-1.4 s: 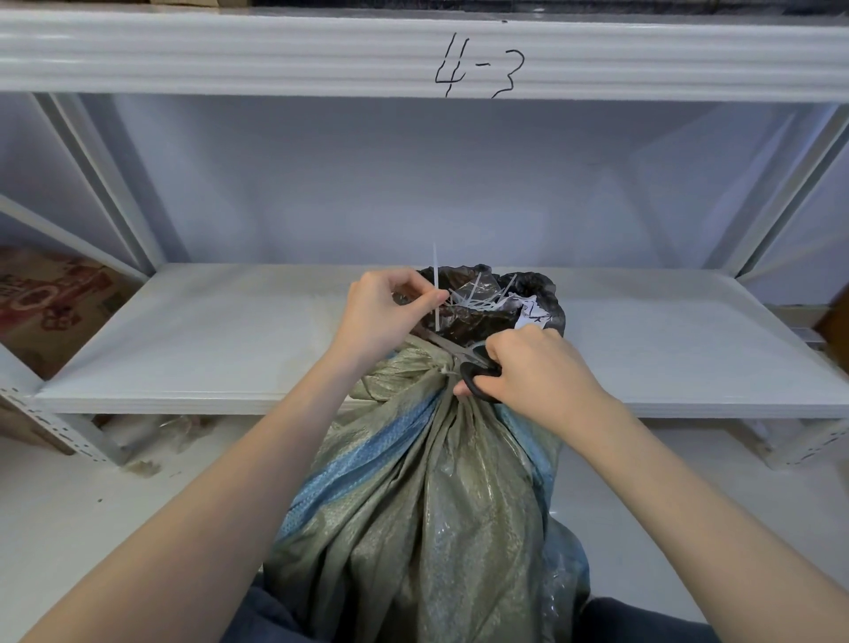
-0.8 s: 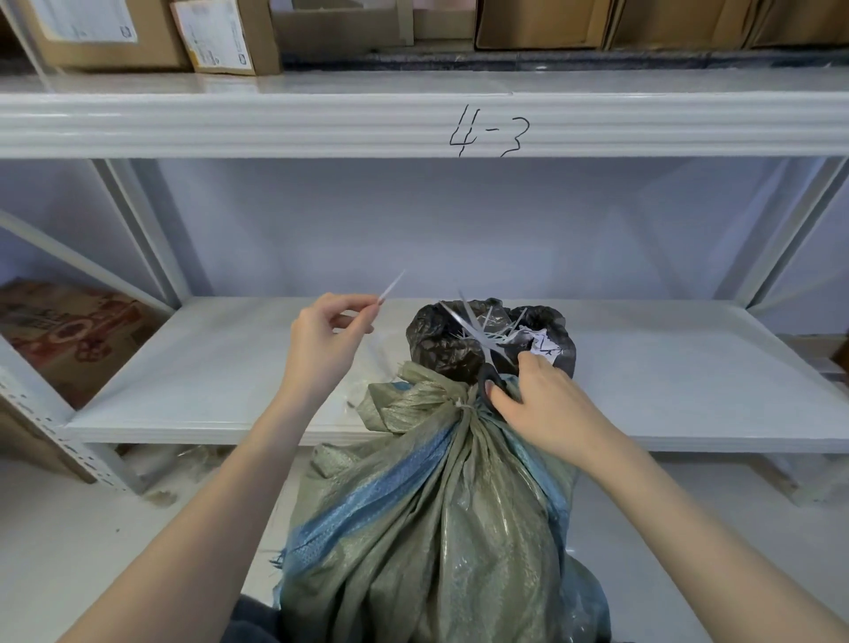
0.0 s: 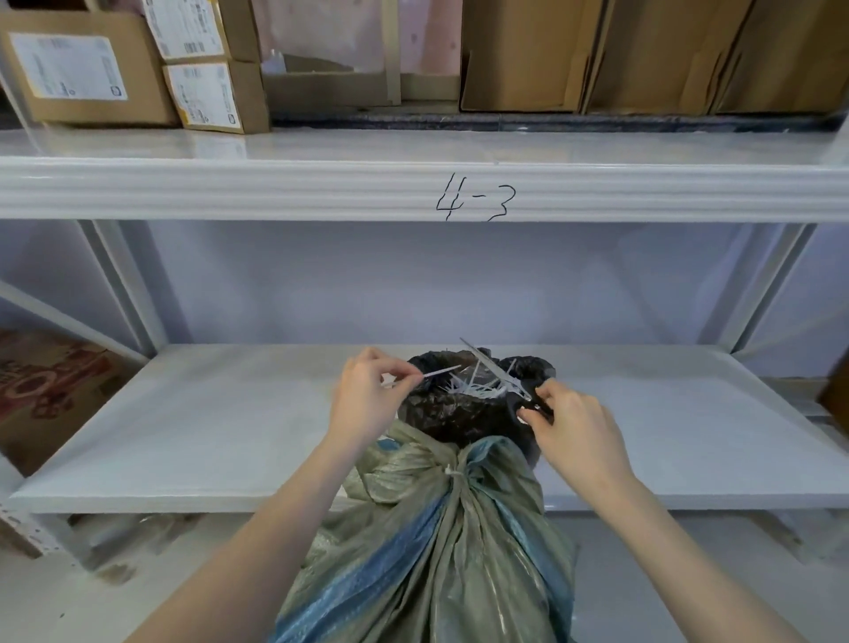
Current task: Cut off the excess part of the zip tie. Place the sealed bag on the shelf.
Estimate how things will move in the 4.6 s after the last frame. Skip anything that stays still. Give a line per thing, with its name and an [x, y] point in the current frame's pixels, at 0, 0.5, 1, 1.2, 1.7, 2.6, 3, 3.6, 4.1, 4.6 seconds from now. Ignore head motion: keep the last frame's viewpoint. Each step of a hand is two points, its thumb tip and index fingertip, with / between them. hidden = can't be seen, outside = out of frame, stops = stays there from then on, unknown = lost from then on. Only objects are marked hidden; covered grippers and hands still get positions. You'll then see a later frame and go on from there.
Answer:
green woven sack: [431, 557] [431, 557] [431, 557] [431, 557] [431, 557] [431, 557] [431, 557] [445, 601] [437, 606] [438, 595]
black-handled scissors: [515, 386] [550, 362] [614, 389] [641, 426] [616, 452] [613, 462] stops
white zip tie tail: [430, 374] [477, 367] hidden hidden hidden hidden hidden hidden hidden hidden
left hand: [421, 372]/[424, 375] [477, 354]/[482, 352] [544, 394]/[556, 358] [583, 435]/[605, 396] [594, 477]/[607, 436] [541, 430]/[558, 383] [448, 470]/[444, 397] [452, 519]/[433, 444] [464, 533]/[433, 444] [451, 506]/[413, 424]
right hand: [520, 400]/[534, 384] [556, 375]/[563, 368] [621, 405]/[621, 405] [651, 442]/[649, 432] [625, 460]/[633, 461] [601, 395]/[606, 383] [509, 423]/[521, 397] [437, 501]/[463, 469] [458, 500]/[455, 461] [442, 475]/[441, 445]

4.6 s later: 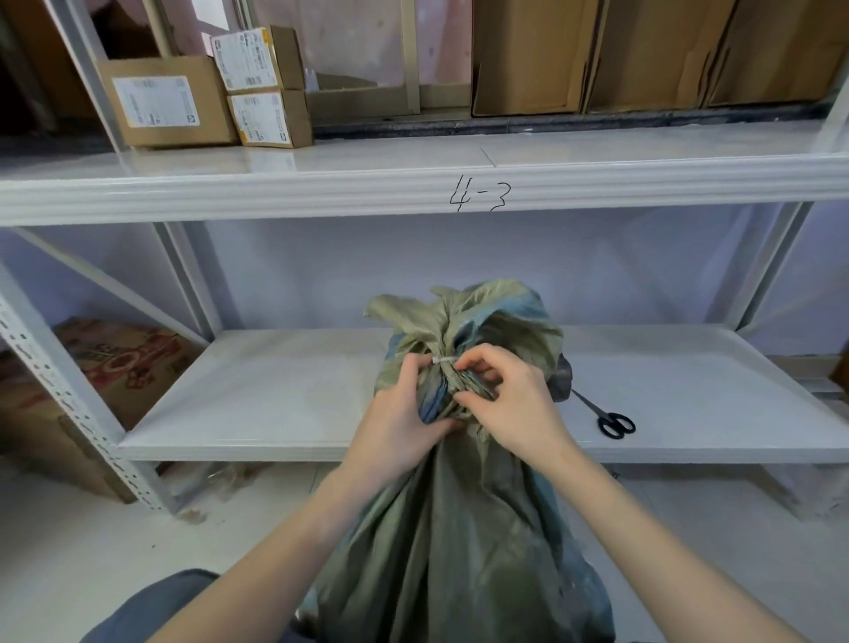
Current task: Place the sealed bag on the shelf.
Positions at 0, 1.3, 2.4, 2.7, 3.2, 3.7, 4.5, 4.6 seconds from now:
green woven sack: [458, 517] [489, 192] hidden hidden outside outside outside outside
right hand: [456, 394]/[455, 372] outside unknown

